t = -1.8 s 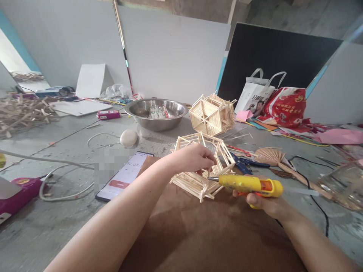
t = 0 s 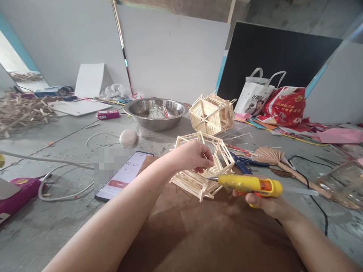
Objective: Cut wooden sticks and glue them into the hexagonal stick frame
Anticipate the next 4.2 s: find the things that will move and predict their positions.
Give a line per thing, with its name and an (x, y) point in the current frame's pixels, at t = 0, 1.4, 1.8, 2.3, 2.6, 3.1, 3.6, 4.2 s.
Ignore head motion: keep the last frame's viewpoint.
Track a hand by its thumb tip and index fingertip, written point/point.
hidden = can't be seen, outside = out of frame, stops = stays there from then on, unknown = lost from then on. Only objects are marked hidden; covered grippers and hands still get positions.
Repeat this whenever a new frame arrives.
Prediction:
yellow hot glue gun: (250, 186) (250, 186) (250, 186) (252, 182) (259, 179) (264, 163) (277, 154) (268, 155)
left hand: (214, 166)/(211, 166) (214, 166)/(211, 166) (214, 166)/(211, 166) (215, 161)/(212, 163) (210, 152)/(209, 155) (190, 104)/(190, 110) (243, 234)/(243, 230) (213, 221)/(215, 205)
right hand: (246, 200)/(239, 197) (246, 198)/(239, 198) (246, 199)/(239, 198) (249, 193)/(237, 190) (259, 189)/(245, 190) (267, 163)/(253, 168) (282, 151)/(266, 157) (268, 147)/(257, 155)

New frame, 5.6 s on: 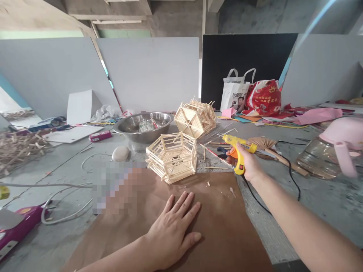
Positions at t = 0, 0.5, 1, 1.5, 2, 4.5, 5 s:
yellow hot glue gun: (239, 149) (239, 149) (239, 149) (239, 149) (233, 154) (236, 152) (234, 155)
long wooden stick: hidden hidden hidden (219, 203) (200, 201) stops
left hand: (199, 237)/(203, 204) (216, 186)/(219, 181) unknown
right hand: (237, 143)/(232, 150) (236, 144)/(232, 152) (237, 146)/(232, 151) (240, 146)/(233, 152) (232, 151)/(228, 156) stops

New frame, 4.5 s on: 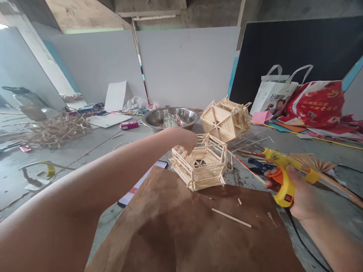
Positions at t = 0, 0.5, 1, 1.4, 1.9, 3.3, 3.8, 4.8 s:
yellow hot glue gun: (288, 171) (284, 174) (258, 184) (251, 182) (256, 174) stops
open hexagonal stick frame: hidden (201, 163) (201, 163) (204, 164) (210, 167) stops
short wooden stick piece: hidden (188, 133) (185, 133) (184, 134) (199, 143) (201, 148) stops
right hand: (287, 168)/(276, 172) (282, 169)/(273, 174) (262, 177)/(250, 190) (255, 174)/(232, 172) (258, 169)/(243, 171) (257, 172)/(240, 168) (257, 172)/(241, 168) (257, 172)/(240, 164)

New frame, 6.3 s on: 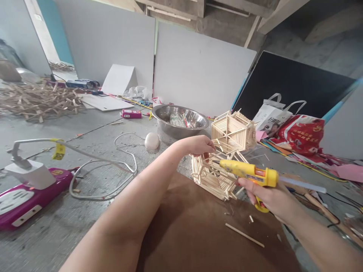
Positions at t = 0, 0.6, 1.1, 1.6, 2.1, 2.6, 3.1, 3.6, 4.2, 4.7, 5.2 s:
yellow hot glue gun: (251, 175) (239, 172) (238, 171) (238, 171) (239, 173) (246, 185) (274, 198) (290, 194) (289, 192) stops
open hexagonal stick frame: (218, 174) (218, 174) (217, 173) (218, 172) (219, 172) (219, 172) (222, 168) (228, 169) stops
left hand: (214, 153)/(216, 154) (214, 154)/(216, 155) (215, 154)/(216, 155) (215, 153)/(216, 155) (215, 153)/(216, 155) (217, 153)/(217, 155) (215, 140)/(215, 142) (222, 94)/(223, 102) (264, 264)/(259, 257) (243, 159)/(239, 161) (219, 145)/(216, 151)
right hand: (239, 181)/(254, 201) (229, 179)/(236, 190) (229, 178)/(240, 192) (230, 179)/(238, 195) (230, 179)/(229, 182) (235, 192)/(230, 187) (265, 202)/(257, 204) (284, 193)/(273, 194) (285, 192)/(272, 194) stops

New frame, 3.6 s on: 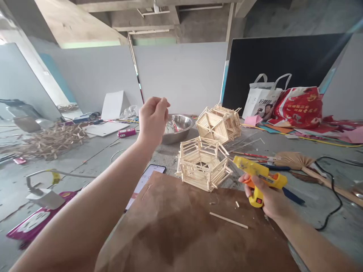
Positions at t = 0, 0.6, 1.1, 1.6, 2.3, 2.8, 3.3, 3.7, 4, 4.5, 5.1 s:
left hand: (166, 104)/(171, 110) (244, 245)/(241, 240) (199, 154)/(200, 156) (189, 145)/(190, 150) (191, 152)/(191, 150) (191, 153)/(192, 150) (194, 135)/(192, 138) (201, 137)/(199, 143) (204, 138)/(200, 146) stops

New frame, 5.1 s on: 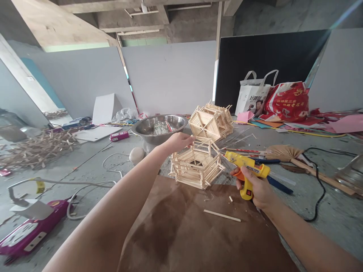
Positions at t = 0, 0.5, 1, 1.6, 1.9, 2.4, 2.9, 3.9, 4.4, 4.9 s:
yellow hot glue gun: (247, 166) (247, 166) (247, 166) (249, 165) (252, 163) (255, 162) (252, 164) (243, 174) (239, 178) (239, 178)
long wooden stick: (222, 215) (222, 215) (222, 215) (231, 216) (231, 213) (218, 182) (204, 163) (184, 134) (187, 134) (187, 135)
left hand: (196, 139)/(193, 146) (196, 139)/(193, 147) (194, 140)/(190, 145) (218, 226)/(222, 222) (218, 221)/(222, 218) (215, 185)/(223, 182) (205, 170)/(210, 159) (183, 146)/(186, 139) stops
right hand: (242, 168)/(236, 171) (241, 168)/(236, 171) (242, 168)/(236, 172) (245, 166)/(239, 172) (248, 164)/(241, 170) (251, 161)/(245, 166) (248, 165)/(242, 169) (235, 180)/(233, 185) (228, 185)/(227, 186) (227, 186)/(229, 186)

